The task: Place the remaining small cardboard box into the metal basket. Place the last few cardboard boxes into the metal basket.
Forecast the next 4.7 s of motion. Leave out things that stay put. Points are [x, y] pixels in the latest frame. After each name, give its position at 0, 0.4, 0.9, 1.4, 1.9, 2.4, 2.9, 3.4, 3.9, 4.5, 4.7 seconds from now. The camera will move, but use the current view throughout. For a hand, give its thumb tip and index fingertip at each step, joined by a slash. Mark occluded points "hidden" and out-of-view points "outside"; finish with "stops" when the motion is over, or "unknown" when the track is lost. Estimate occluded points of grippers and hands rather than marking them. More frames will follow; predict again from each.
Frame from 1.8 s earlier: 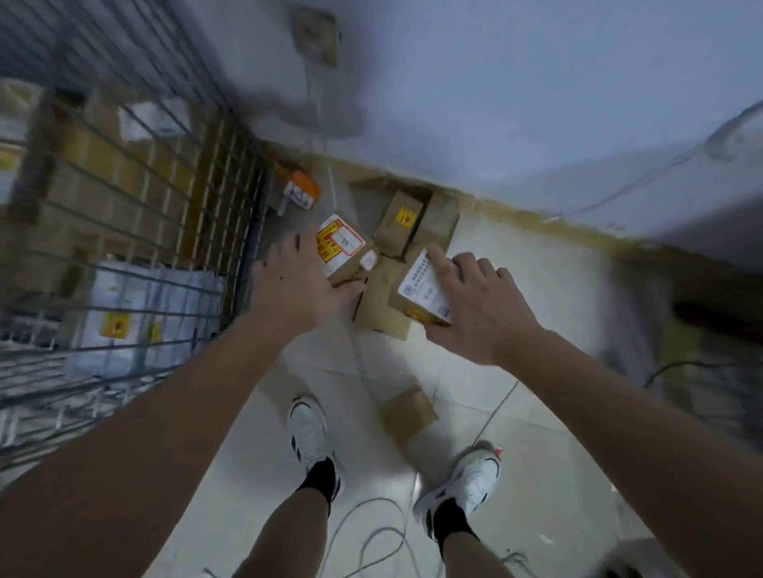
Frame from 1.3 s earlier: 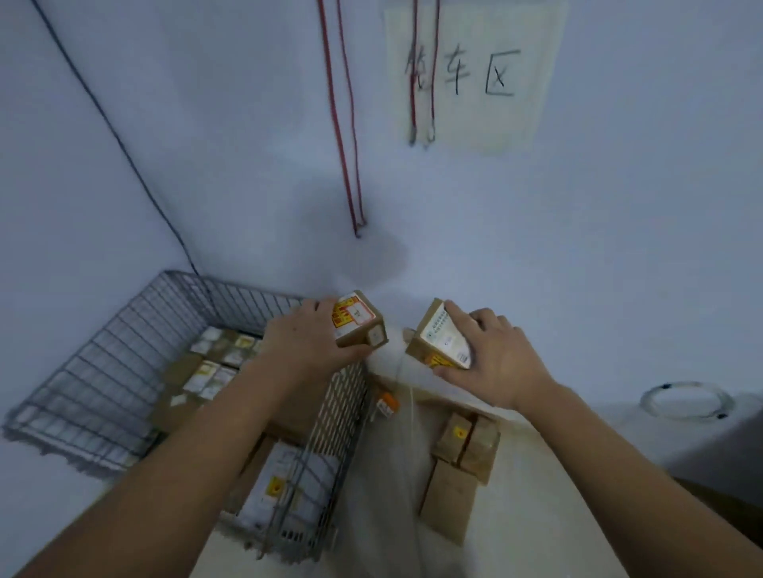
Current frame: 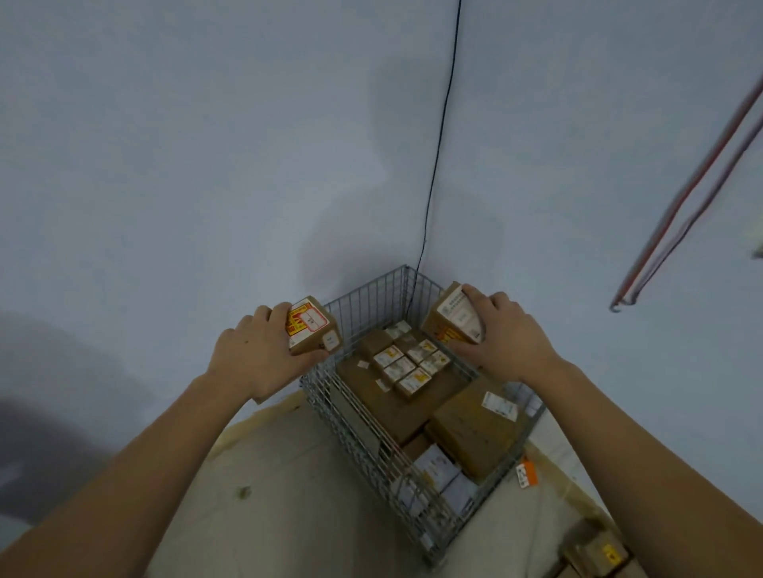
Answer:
small box with red and yellow sticker on white label: [309, 328] [311, 293] [320, 262] [356, 257] [370, 282] [367, 323] [357, 357] [356, 364] [358, 357] [351, 322] [351, 322]
small box with white shipping label: [455, 316] [436, 279] [427, 259] [430, 281] [433, 315] [408, 360] [380, 382] [366, 373] stops
left hand: [332, 345]/[291, 300] [331, 304]/[298, 273] [331, 269]/[314, 248] [358, 264]/[356, 251] [375, 285]/[368, 272] [373, 326]/[364, 315] [362, 361]/[356, 347] [362, 364]/[356, 360] [362, 353]/[365, 351] [392, 274]/[404, 272] [407, 256]/[428, 250]
right hand: [445, 336]/[466, 279] [429, 295]/[448, 254] [419, 271]/[444, 245] [420, 290]/[453, 276] [422, 324]/[453, 318] [398, 359]/[425, 369] [368, 374]/[396, 394] [360, 371]/[379, 382] [365, 368]/[378, 373] [418, 288]/[437, 286] [425, 270]/[448, 265]

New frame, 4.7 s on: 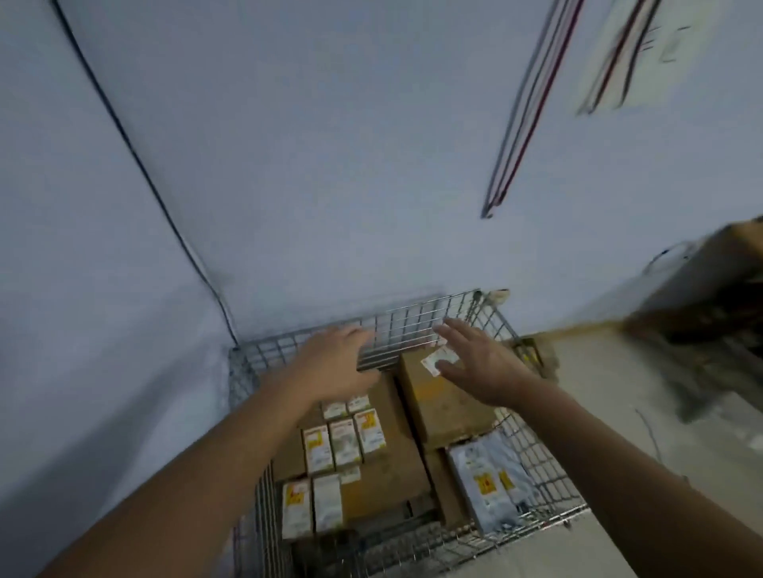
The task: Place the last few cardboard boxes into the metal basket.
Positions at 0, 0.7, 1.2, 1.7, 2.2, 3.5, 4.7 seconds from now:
flat cardboard box marked 4-4: hidden [549, 410] [549, 410] [549, 410] [549, 410] [549, 410] [616, 324]
left hand: [383, 369]/[376, 326] outside outside outside outside [580, 377]/[562, 375] [614, 325]/[599, 322]
right hand: [439, 360]/[439, 322] outside outside outside outside [611, 372]/[597, 364] [639, 317]/[631, 313]

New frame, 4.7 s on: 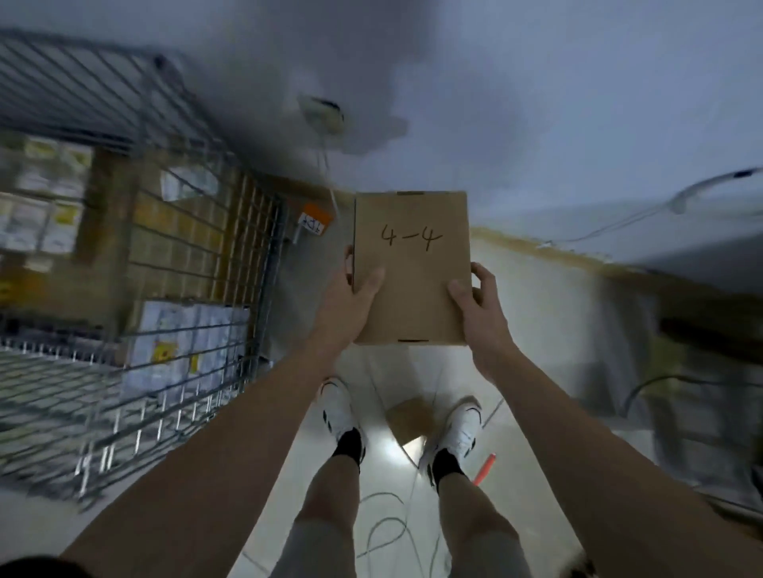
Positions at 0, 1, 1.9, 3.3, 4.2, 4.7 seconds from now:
flat cardboard box marked 4-4: [411, 267] hidden hidden outside outside outside

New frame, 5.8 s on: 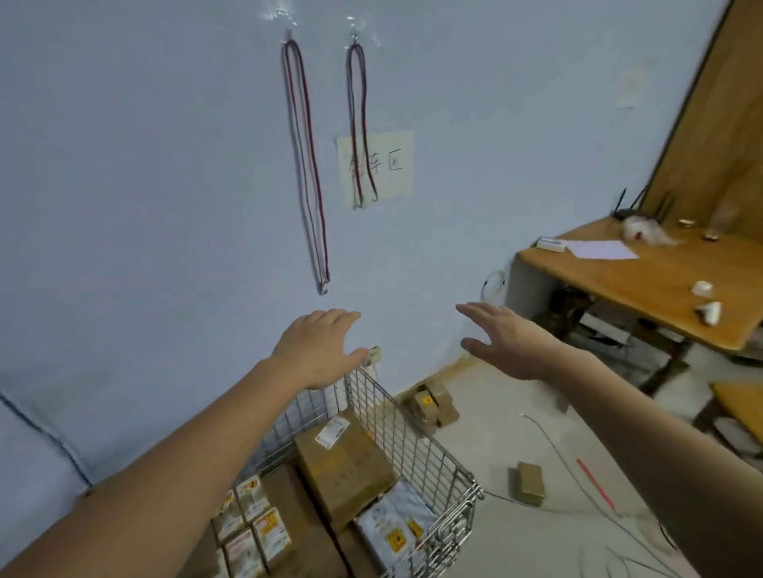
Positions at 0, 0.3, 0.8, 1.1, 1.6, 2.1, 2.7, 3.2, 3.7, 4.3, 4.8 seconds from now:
small plain cardboard box: [531, 483] [531, 483] [531, 483] [531, 483] [531, 483] [531, 483] [531, 483] [531, 483] [518, 465] [478, 395] [487, 389]
left hand: [372, 345]/[360, 305] [504, 339]/[489, 303] [551, 322]/[538, 298] [546, 299]/[533, 279] [540, 277]/[523, 264] [508, 285]/[488, 276] [500, 350]/[481, 346] [513, 443]/[498, 446] [505, 460]/[489, 464] [441, 403]/[422, 398] [442, 399]/[419, 388]
right hand: [464, 337]/[461, 301] [594, 347]/[583, 311] [626, 335]/[617, 309] [618, 310]/[609, 289] [591, 284]/[579, 268] [545, 278]/[530, 267] [520, 342]/[505, 334] [534, 461]/[511, 448] [536, 465]/[516, 453] [487, 400]/[478, 381] [496, 393]/[485, 375]

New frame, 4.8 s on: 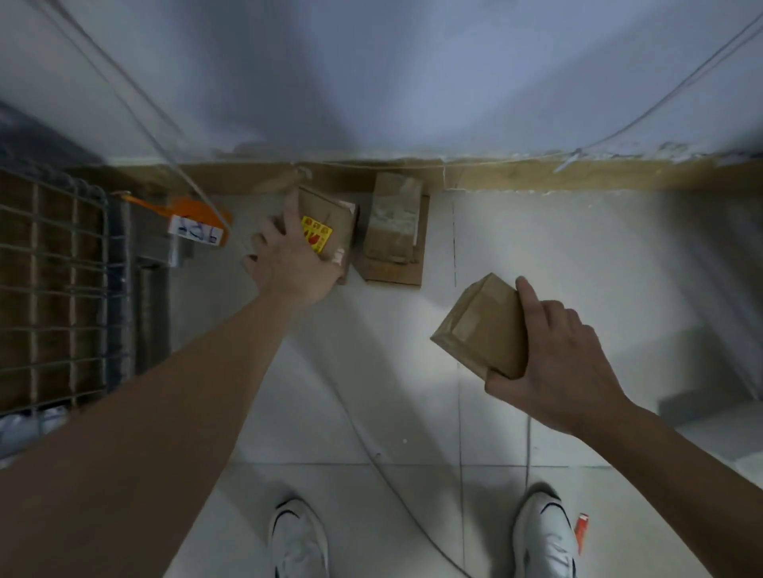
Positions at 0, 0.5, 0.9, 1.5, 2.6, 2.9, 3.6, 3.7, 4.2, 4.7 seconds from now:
small plain cardboard box: [485, 328] hidden hidden hidden hidden hidden outside outside outside outside
small brown box with yellow fragile sticker: [320, 230] hidden hidden hidden hidden hidden outside outside outside outside

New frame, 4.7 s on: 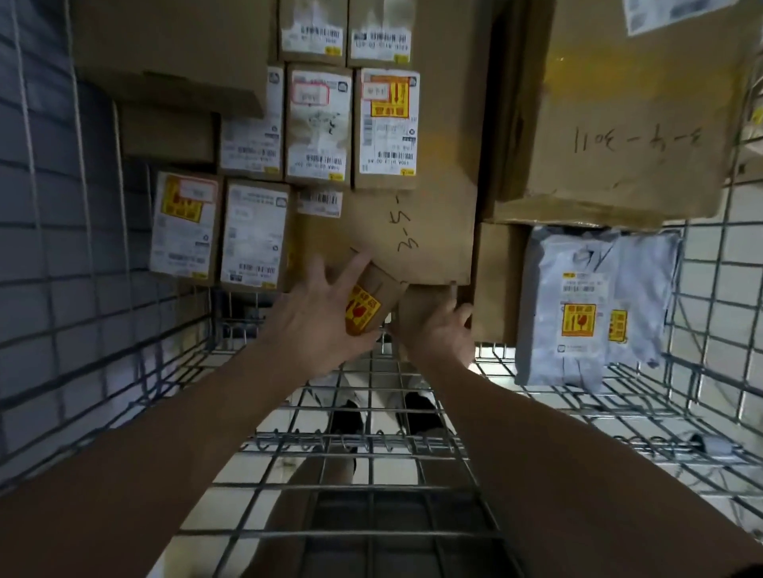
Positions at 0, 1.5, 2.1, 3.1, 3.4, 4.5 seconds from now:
small brown box with yellow fragile sticker: [364, 298] [336, 236] [320, 226] [330, 282] [330, 282] hidden
left hand: [383, 331]/[366, 243] [345, 272]/[325, 217] [325, 266]/[312, 215] unknown
right hand: [387, 330]/[451, 302] [346, 283]/[363, 243] [349, 265]/[345, 221] unknown

